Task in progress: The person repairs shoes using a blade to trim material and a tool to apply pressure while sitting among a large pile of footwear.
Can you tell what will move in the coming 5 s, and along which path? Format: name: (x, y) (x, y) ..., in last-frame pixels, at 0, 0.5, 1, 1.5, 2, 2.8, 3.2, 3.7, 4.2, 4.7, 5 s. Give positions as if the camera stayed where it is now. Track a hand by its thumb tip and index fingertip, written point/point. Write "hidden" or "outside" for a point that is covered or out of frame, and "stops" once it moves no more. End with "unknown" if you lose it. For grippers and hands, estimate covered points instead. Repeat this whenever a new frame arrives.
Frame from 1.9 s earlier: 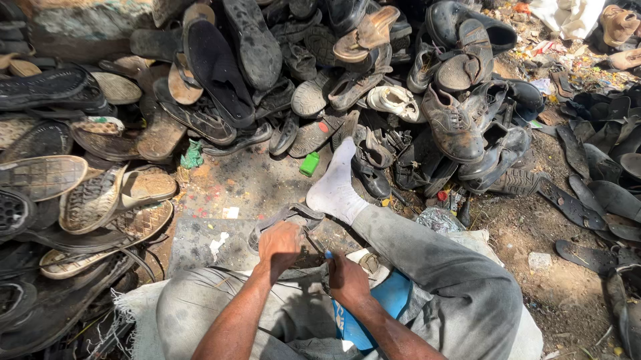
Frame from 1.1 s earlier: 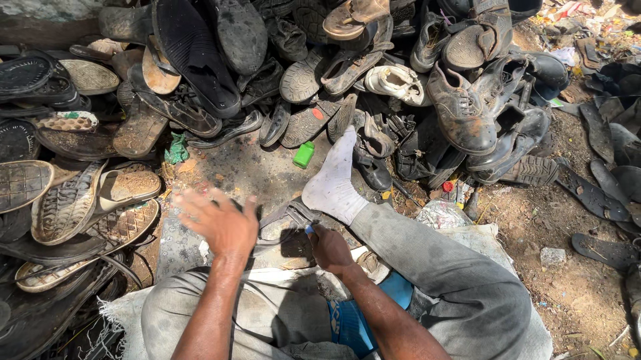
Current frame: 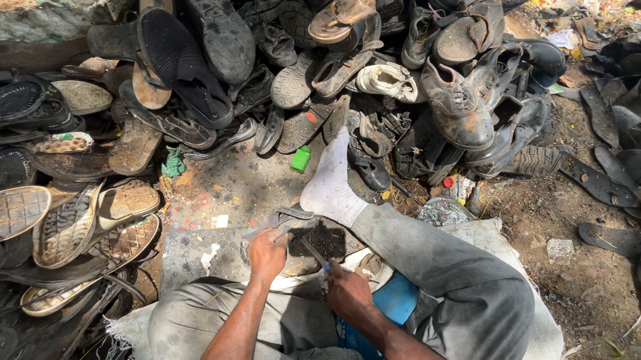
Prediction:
blue-handled knife: (317, 256) (303, 254) (291, 254) (297, 279) (336, 265) (327, 272) (322, 284) (348, 288) (318, 244) (307, 256) (305, 266)
dusty black strapped sandal: (280, 230) (291, 227) (286, 224) (297, 227) (324, 229) (328, 226) (336, 246) (305, 251) (271, 249) (273, 239) (275, 234)
left hand: (289, 235)/(288, 231) (286, 232)/(285, 235) (285, 234)/(284, 233) (289, 260)/(277, 248) (340, 240)/(331, 246) (324, 228)/(331, 231) (318, 263)/(330, 248) (334, 271)/(329, 270) (299, 220)/(298, 220) (289, 216)/(289, 214) (284, 213)/(287, 212)
right hand: (329, 273)/(330, 267) (313, 268)/(315, 282) (287, 259)/(291, 268) (301, 292)/(303, 300) (336, 274)/(336, 269) (324, 278)/(324, 283) (318, 298)/(318, 308) (344, 297)/(348, 299) (319, 246)/(318, 241) (313, 272)/(322, 270) (309, 281)/(310, 275)

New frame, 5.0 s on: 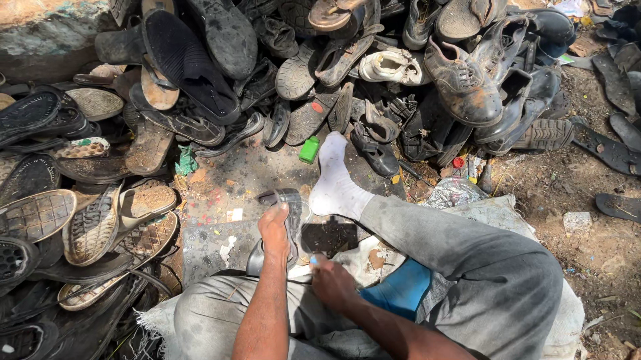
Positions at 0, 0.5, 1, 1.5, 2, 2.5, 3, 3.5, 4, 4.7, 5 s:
blue-handled knife: (311, 260) (314, 257) (312, 242) (309, 271) (323, 264) (335, 283) (335, 273) (323, 242) (346, 262) (412, 219) (449, 196)
dusty black strapped sandal: (280, 230) (282, 232) (285, 232) (289, 227) (304, 234) (311, 233) (271, 243) (274, 246) (286, 238) (292, 235) (289, 221)
dark gray insole: hidden hidden hidden hidden hidden hidden hidden hidden (328, 269) (581, 107) (549, 171)
left hand: (288, 209)/(291, 208) (284, 203)/(285, 205) (300, 245)/(295, 239) (295, 233)/(294, 234) (322, 249)/(317, 247) (316, 239)/(318, 243) (294, 263)/(288, 255) (289, 274)/(282, 266) (293, 261)/(277, 259) (289, 254)/(289, 258) (295, 233)/(289, 235)
right hand: (316, 274)/(317, 268) (318, 269)/(317, 264) (314, 250)/(316, 248) (315, 278)/(315, 279) (321, 271)/(324, 267) (335, 296)/(336, 301) (335, 290)/(338, 296) (327, 257)/(324, 250) (345, 252)/(337, 248) (603, 121)/(589, 133) (448, 218)/(446, 226)

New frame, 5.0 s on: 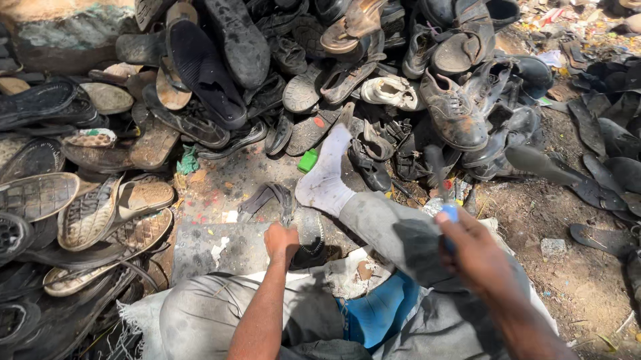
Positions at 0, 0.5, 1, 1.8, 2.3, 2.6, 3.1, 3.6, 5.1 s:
blue-handled knife: (445, 200) (359, 222) (294, 238) (356, 260) (366, 240) (349, 247) (349, 237) (351, 231) (336, 263)
dusty black strapped sandal: (285, 215) (279, 209) (266, 224) (213, 261) hidden hidden hidden hidden hidden
worn gray-black sandal: (279, 133) (279, 133) (279, 133) (279, 133) (279, 133) (279, 133) (279, 133) (275, 168) (281, 207)
left hand: (290, 227)/(284, 229) (290, 225)/(279, 232) (286, 238)/(271, 244) (225, 258)/(220, 275) (337, 210)/(314, 211) (298, 230)/(285, 242) (270, 150)/(246, 132) (294, 204)/(288, 201) (282, 231)/(270, 219)
right hand: (442, 221)/(439, 229) (307, 232)/(307, 228) (324, 255)/(306, 244) (378, 279)/(365, 267) (378, 262)/(375, 245) (365, 263)/(356, 251) (364, 255)/(358, 241) (365, 245)/(357, 234) (351, 279)/(349, 264)

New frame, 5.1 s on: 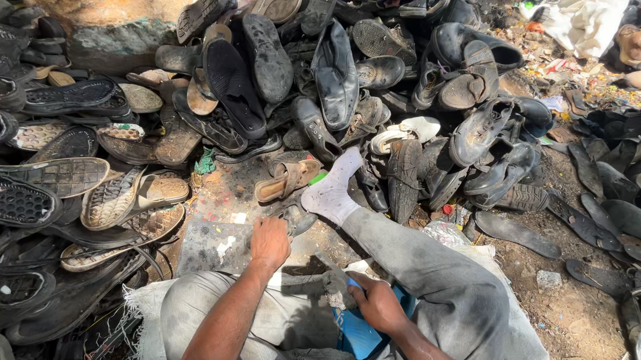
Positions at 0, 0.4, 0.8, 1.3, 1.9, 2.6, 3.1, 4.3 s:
blue-handled knife: (339, 272) (309, 232) (312, 247) (310, 259) (308, 277) (337, 280) (326, 288) (320, 297)
worn gray-black sandal: (290, 220) (286, 220) (290, 214) (291, 222) (308, 224) (342, 232) (337, 234) (309, 242)
left hand: (290, 242)/(280, 229) (291, 235)/(285, 232) (293, 235)/(286, 233) (291, 234)/(284, 235) (300, 229)/(297, 230) (347, 232)/(350, 239) (326, 267)/(333, 256) (344, 251)/(336, 250)
right hand: (351, 287)/(351, 275) (314, 241)/(315, 240) (318, 274)/(315, 254) (295, 259)/(292, 261) (308, 283)/(309, 277) (332, 278)/(328, 272) (322, 294)/(317, 293) (319, 304)/(315, 308)

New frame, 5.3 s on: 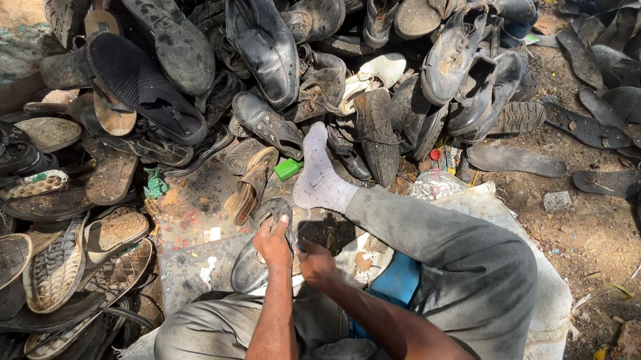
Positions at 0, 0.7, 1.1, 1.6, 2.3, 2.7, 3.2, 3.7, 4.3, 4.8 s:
blue-handled knife: (301, 247) (303, 271) (312, 267) (319, 266) (314, 290) (317, 321) (332, 318) (294, 245) (284, 261) (275, 276)
worn gray-black sandal: (260, 245) (267, 235) (272, 226) (282, 226) (290, 229) (286, 226) (254, 246) (246, 227) (238, 248) (258, 273)
left hand: (285, 218)/(281, 215) (280, 252)/(273, 235) (285, 260)/(273, 255) (295, 260)/(294, 261) (299, 256)/(300, 259) (280, 253)/(281, 252) (280, 268)/(252, 264) (277, 251)/(258, 250) (268, 270)/(249, 273) (273, 307)/(264, 309)
right hand: (303, 257)/(300, 252) (304, 274)/(309, 280) (310, 270)/(308, 269) (318, 268)/(314, 270) (313, 288)/(313, 301) (307, 320)/(309, 319) (346, 303)/(342, 300) (314, 248)/(314, 245) (297, 259)/(302, 261) (317, 288)/(328, 287)

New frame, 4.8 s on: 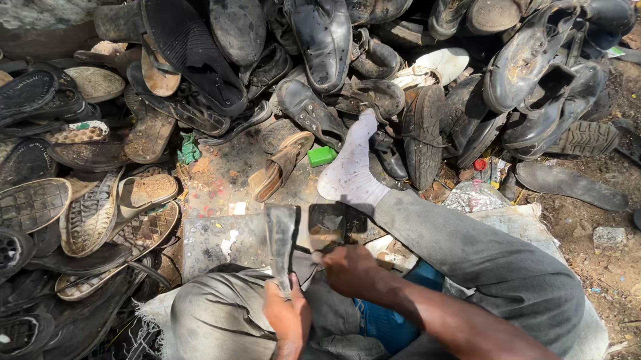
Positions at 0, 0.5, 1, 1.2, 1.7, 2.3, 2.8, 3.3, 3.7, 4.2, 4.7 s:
blue-handled knife: (306, 251) (353, 250) (357, 242) (377, 236) (398, 232) (398, 213) (332, 245) (321, 248) stops
worn gray-black sandal: (282, 245) (311, 183) (321, 198) (263, 207) hidden hidden hidden hidden hidden hidden hidden
brown shoe sole: (318, 221) (318, 221) (318, 221) (318, 221) (318, 221) (283, 239) hidden hidden hidden hidden hidden
tan leather sandal: (281, 166) (281, 166) (281, 166) (281, 166) (281, 166) (281, 166) (283, 156) (315, 199) (310, 203) (312, 220) (319, 219)
left hand: (291, 280)/(282, 280) (336, 237)/(317, 220) (307, 232)/(306, 214) (238, 237)/(239, 210) (535, 232)/(518, 184) (251, 246)/(255, 250) (276, 181)/(249, 158) (300, 237)/(296, 217) (289, 202)/(300, 199) (278, 208)/(285, 207) (299, 217)/(294, 201)
right hand: (335, 271)/(346, 272) (353, 246)/(349, 235) (348, 246)/(341, 228) (359, 246)/(355, 235) (366, 235)/(364, 223) (379, 235)/(375, 217) (340, 257)/(348, 254) (320, 195)/(315, 206) (308, 207)/(305, 217) (318, 249)/(317, 246) (325, 212)/(332, 195)

